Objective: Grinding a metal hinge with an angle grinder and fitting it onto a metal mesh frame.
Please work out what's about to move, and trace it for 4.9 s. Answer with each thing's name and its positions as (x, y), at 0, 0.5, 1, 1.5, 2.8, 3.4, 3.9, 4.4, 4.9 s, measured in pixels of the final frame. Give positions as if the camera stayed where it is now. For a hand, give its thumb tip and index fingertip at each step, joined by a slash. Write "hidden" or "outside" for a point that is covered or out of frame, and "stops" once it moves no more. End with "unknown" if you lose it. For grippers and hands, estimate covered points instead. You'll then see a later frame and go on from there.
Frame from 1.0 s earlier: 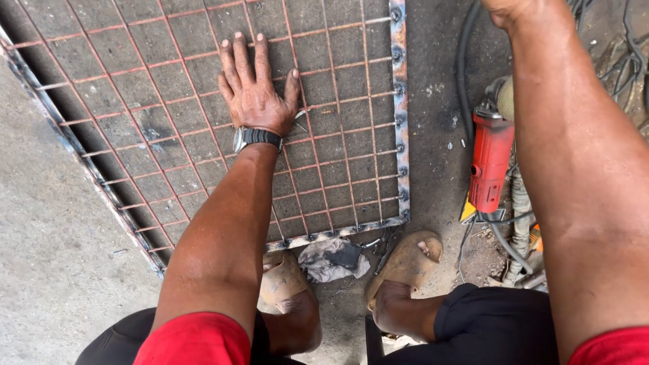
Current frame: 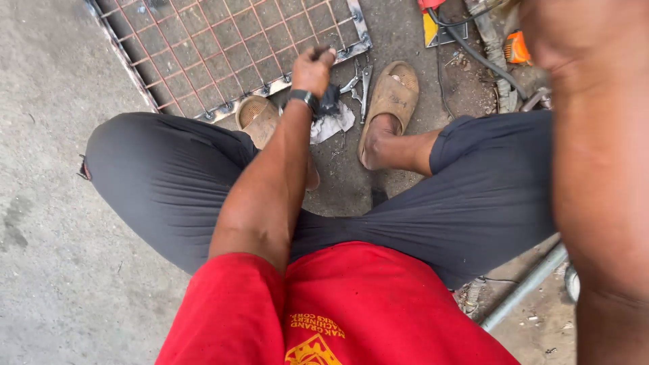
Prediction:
brass metal hinge: hidden (379, 62) (329, 24) outside (367, 14) (372, 63) (401, 122) stops
steel locking pliers: (360, 88) (360, 88) (360, 88) hidden outside outside outside outside outside
left hand: (332, 55)/(330, 49) (370, 68)/(370, 57) (304, 2)/(312, 17) outside (338, 24)/outside (355, 27)/(368, 62) (415, 86)/(429, 98) (412, 76)/(420, 94) (414, 82)/(418, 99)
right hand: outside (386, 56)/(381, 40) (385, 73)/(388, 75) (375, 77)/(381, 76) outside outside outside outside outside

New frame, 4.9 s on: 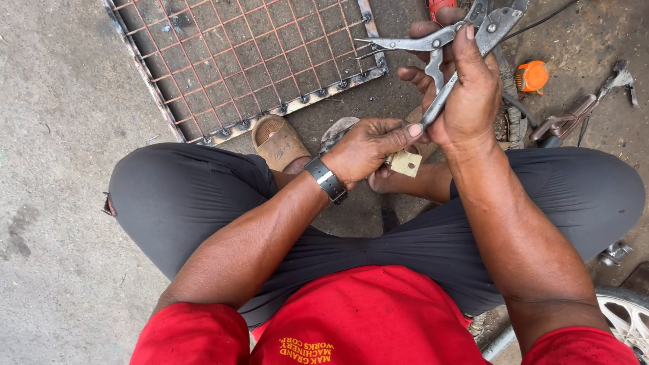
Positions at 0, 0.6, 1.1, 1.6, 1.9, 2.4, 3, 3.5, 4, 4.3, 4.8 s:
brass metal hinge: (404, 163) (405, 159) (407, 167) (407, 162) (383, 117) (321, 102) (318, 117) (318, 116) (317, 114) (321, 110) (328, 73)
steel locking pliers: (456, 47) (452, 50) (451, 54) (442, 55) (456, 53) (371, 130) (358, 145) (353, 144) (351, 144) (349, 145) (350, 119)
left hand: (414, 131)/(419, 145) (416, 132)/(417, 137) (421, 142)/(417, 141) (421, 144)/(412, 141) (382, 90)/(382, 104) (316, 84)/(326, 80) (319, 100)/(326, 90) (318, 99)/(327, 89) (317, 99)/(327, 89) (320, 95)/(328, 86) (322, 43)/(333, 38)
right hand: (473, 34)/(448, 14) (462, 34)/(442, 17) (465, 35)/(443, 18) (451, 37)/(438, 21) (475, 29)/(457, 18) (360, 150)/(354, 138) (354, 164)/(348, 129) (349, 164)/(340, 132) (349, 161)/(340, 127) (347, 162)/(339, 137) (339, 137)/(342, 119)

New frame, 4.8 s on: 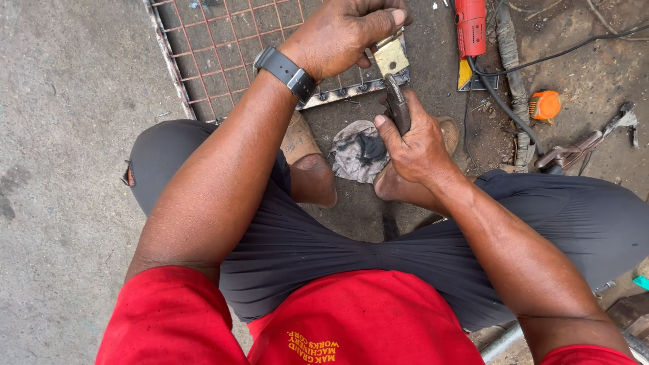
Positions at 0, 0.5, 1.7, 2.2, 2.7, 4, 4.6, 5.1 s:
brass metal hinge: (389, 54) (503, 5) outside outside outside outside (422, 44) (425, 47)
steel locking pliers: (398, 105) (490, 56) (509, 28) (521, 33) (514, 33) (403, 28) (398, 43) (398, 46)
left hand: (396, 20)/(403, 19) (413, 72)/(406, 80) (423, 136)/(434, 139) (419, 121)/(436, 144) (429, 141)/(410, 87) (377, 69)/(379, 42) (370, 71)/(370, 62) (363, 73)/(367, 62)
right hand: (382, 122)/(387, 105) (446, 63)/(449, 51) (454, 46)/(470, 24) (470, 43)/(476, 30) (461, 44)/(466, 31) (502, 21)/outside (470, 64)/(488, 48) (462, 73)/(482, 58)

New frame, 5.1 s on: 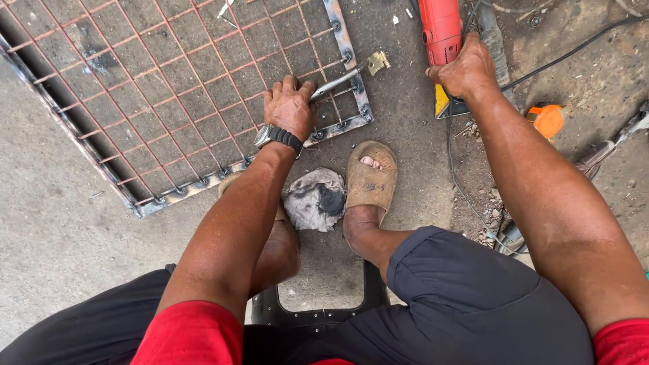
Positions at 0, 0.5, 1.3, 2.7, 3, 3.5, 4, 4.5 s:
brass metal hinge: (377, 63) (376, 64) (382, 72) (382, 72) (369, 83) (372, 100) stops
steel locking pliers: (335, 84) (336, 82) (330, 87) (330, 87) (335, 92) (345, 112) stops
red angle grinder: (441, 25) (436, 34) (518, 114) (473, 132) (462, 141) (440, 143) (423, 138) (420, 136)
left hand: (309, 101)/(312, 85) (307, 104)/(310, 89) (434, 190)/(424, 135) (337, 107)/(321, 71) (320, 104)/(315, 86) (332, 120)/(331, 109) stops
right hand: (434, 75)/(459, 52) (425, 63)/(428, 52) (481, 128)/(478, 81) (467, 134)/(473, 114) (457, 149)/(465, 130) (430, 159)/(461, 124) (420, 158)/(446, 119) (417, 156)/(442, 118)

